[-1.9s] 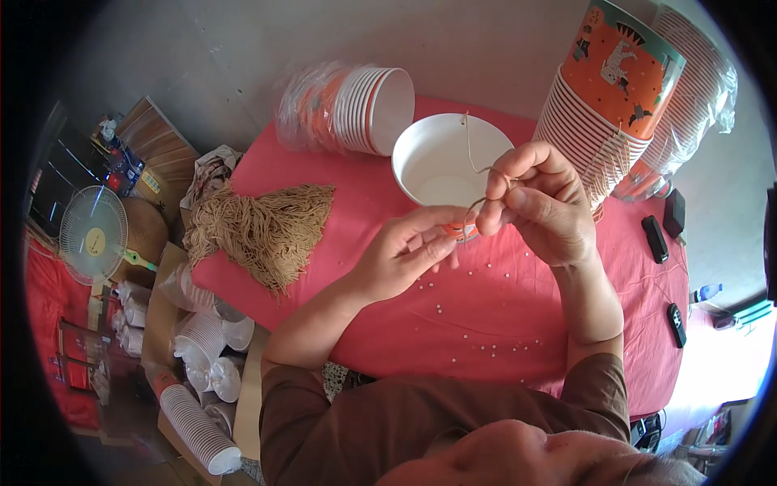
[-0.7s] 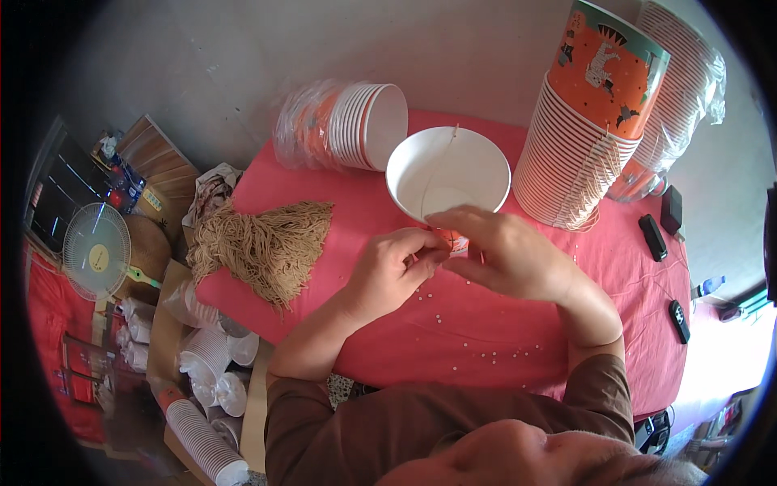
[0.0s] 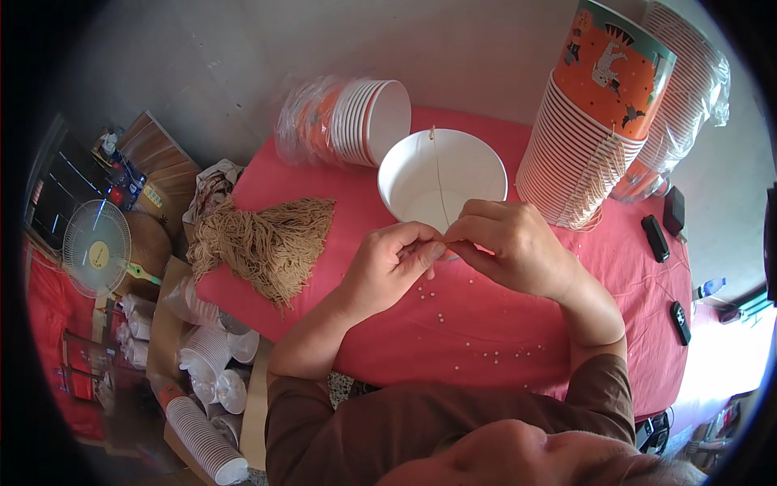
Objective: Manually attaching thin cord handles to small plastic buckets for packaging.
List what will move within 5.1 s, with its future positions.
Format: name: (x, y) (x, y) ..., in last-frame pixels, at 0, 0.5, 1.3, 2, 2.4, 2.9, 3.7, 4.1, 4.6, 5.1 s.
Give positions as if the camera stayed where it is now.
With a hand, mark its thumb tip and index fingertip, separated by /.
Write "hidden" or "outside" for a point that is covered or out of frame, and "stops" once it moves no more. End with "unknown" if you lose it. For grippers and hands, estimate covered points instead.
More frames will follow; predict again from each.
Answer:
orange printed bucket: (442, 181) (442, 181) (442, 181) (452, 177) (481, 164) (489, 168) (489, 170) (489, 172) (486, 170) (472, 173)
thin tan cord: (439, 188) (439, 189) (439, 188) (453, 175) (499, 181) (511, 190) (511, 190) (511, 193) (516, 177) (487, 176)
left hand: (441, 247)/(441, 248) (440, 254)/(441, 246) (445, 260)/(442, 247) (435, 241)/(434, 233) (428, 243)/(438, 229) (430, 246)/(440, 233) (431, 245)/(439, 235) (433, 246)/(439, 237) (432, 241)/(440, 231) (426, 228)/(436, 218)
right hand: (456, 251)/(455, 239) (460, 253)/(455, 242) (465, 254)/(461, 243) (475, 224)/(472, 217) (475, 238)/(475, 231) (471, 243)/(472, 234) (473, 246)/(472, 239) (472, 251)/(463, 243) (467, 244)/(468, 239) (467, 251)/(454, 235)

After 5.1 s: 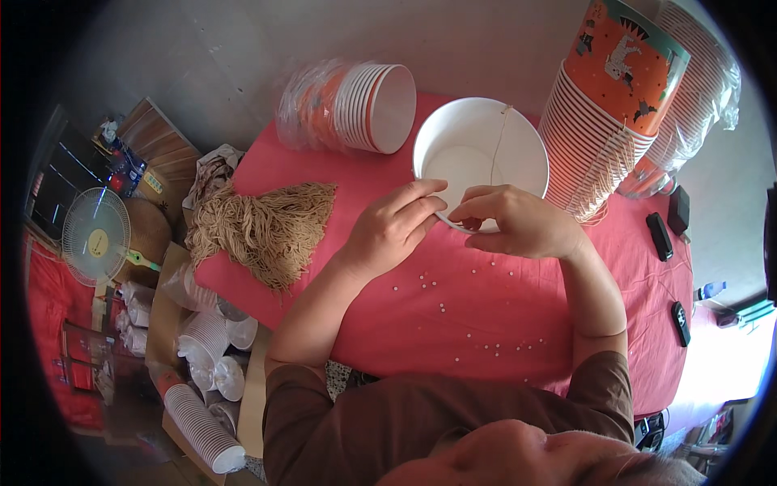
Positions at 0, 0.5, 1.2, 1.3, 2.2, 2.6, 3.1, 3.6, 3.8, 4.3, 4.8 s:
thin tan cord: (494, 164) (506, 158) (505, 163) (504, 165) (456, 194) (447, 185) (455, 182) (458, 191) (453, 181) (462, 177) (449, 193)
left hand: (430, 215)/(440, 206) (448, 221)/(440, 208) (417, 195)/(417, 192) (392, 175)/(398, 173) (425, 174)/(427, 165) (441, 190)/(441, 183) (442, 185)/(442, 186) (445, 192)/(451, 192) (438, 182)/(444, 185) (439, 189)/(445, 187) (435, 191)/(442, 189)
right hand: (472, 240)/(459, 224) (462, 222)/(453, 208) (455, 226)/(458, 207) (457, 229)/(461, 209) (462, 190)/(457, 168) (460, 190)/(462, 184) (474, 203)/(467, 188) (465, 170)/(464, 154) (467, 191)/(467, 175) (485, 172)/(491, 169) (463, 188)/(468, 183)

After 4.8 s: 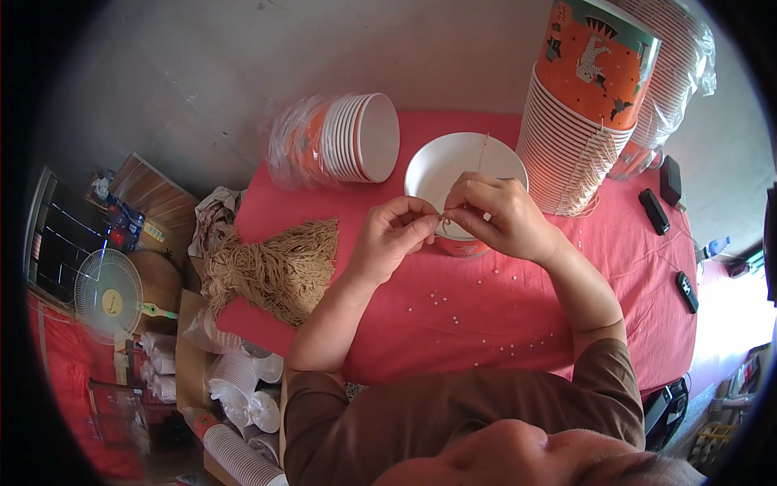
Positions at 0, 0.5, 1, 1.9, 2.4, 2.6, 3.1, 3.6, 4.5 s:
thin tan cord: (444, 220) (476, 172) (444, 226) (435, 225) (482, 168) (434, 227) (486, 170) (442, 219) (445, 227)
right hand: (456, 214)/(460, 210) (450, 220)/(454, 213) (450, 220)/(452, 215) (442, 226)/(449, 211) (442, 238)/(442, 224) (442, 235)/(447, 221) (446, 227)/(449, 215) (455, 223)/(456, 217) (468, 229)/(467, 218)

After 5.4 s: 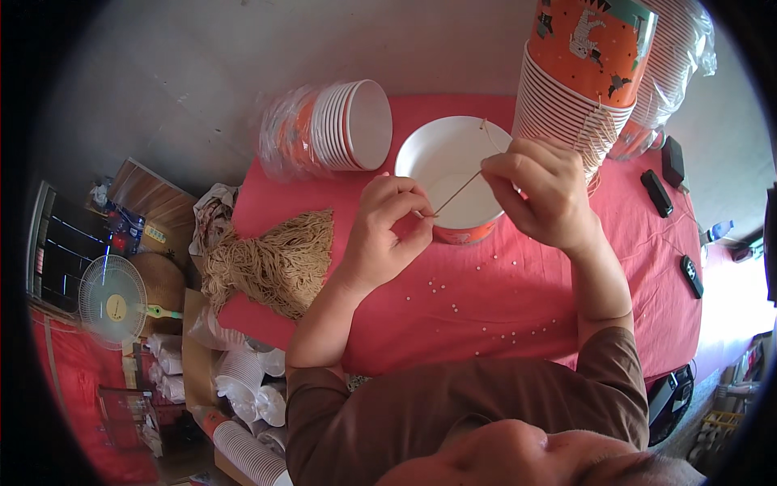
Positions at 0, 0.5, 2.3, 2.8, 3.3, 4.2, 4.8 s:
orange printed bucket: (456, 180) (456, 180) (493, 162) (558, 63) (586, 16) (580, 44) (586, 43)
thin tan cord: (466, 185) (478, 174) hidden hidden (623, 81) stops
left hand: (428, 222)/(426, 213) (429, 227)/(429, 220) (387, 170)/(394, 162) (418, 200)/(417, 194) stops
right hand: (490, 177)/(493, 169) (507, 154)/(513, 151) (564, 89)/(543, 57) unknown

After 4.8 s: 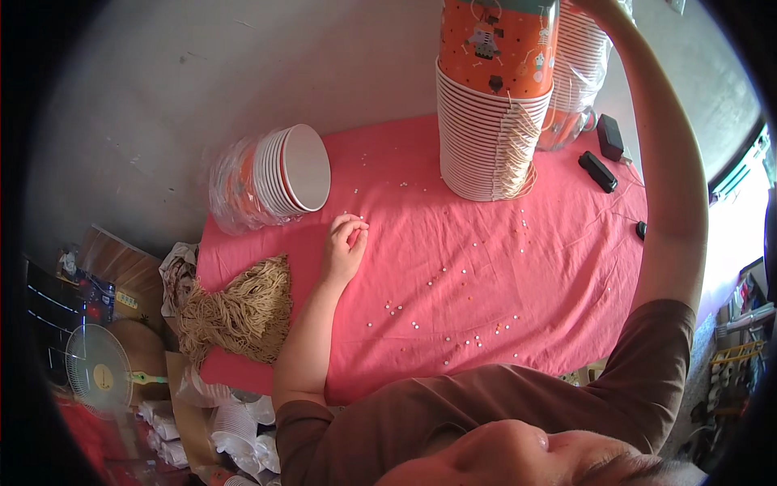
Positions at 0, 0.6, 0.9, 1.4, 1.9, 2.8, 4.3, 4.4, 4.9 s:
orange printed bucket: (305, 168) (305, 168) (300, 167) (314, 161) (343, 159) (384, 200) (403, 224) stops
left hand: (364, 233)/(363, 229) (353, 225)/(352, 218) (288, 212)/(266, 190) (285, 210)/(257, 194) (276, 205)/(232, 196) (286, 230)/(281, 205) (277, 283)/(274, 282) (278, 282)/(274, 281) (387, 326)/(380, 324)
right hand: outside (360, 160)/(343, 141) (301, 211)/(297, 187) (306, 202)/(301, 198) (377, 201)/(375, 194) (438, 234)/(426, 233) (425, 284)/(423, 264) (424, 284)/(423, 264) (433, 279)/(427, 262)

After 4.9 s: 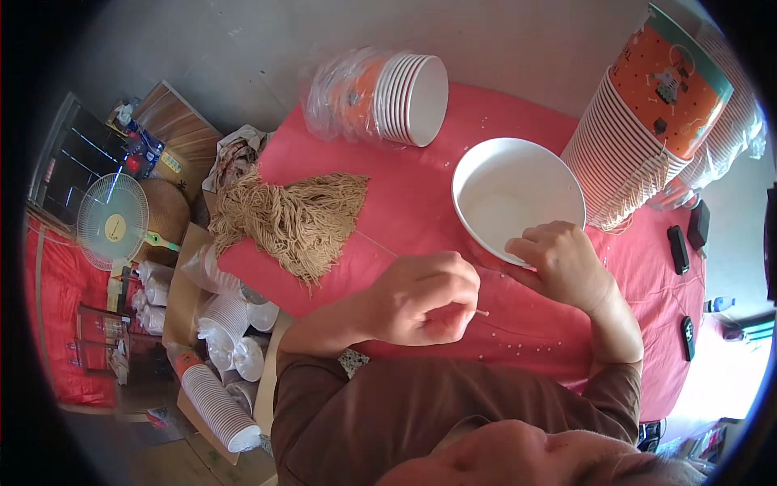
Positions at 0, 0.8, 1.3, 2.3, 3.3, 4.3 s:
thin tan cord: (386, 250) (379, 234) (379, 231) (506, 196) (512, 230) (497, 216)
left hand: (465, 301)/(464, 298) (464, 224)/(460, 218) (468, 225)/(464, 218) (456, 227)/(449, 210) (433, 223)/(444, 209) (461, 180)/(473, 173)
right hand: (517, 272)/(520, 253) (504, 227)/(501, 218) (497, 217)/(493, 210) (591, 166)/(584, 162) (551, 243)/(556, 230) (533, 229)/(531, 223)

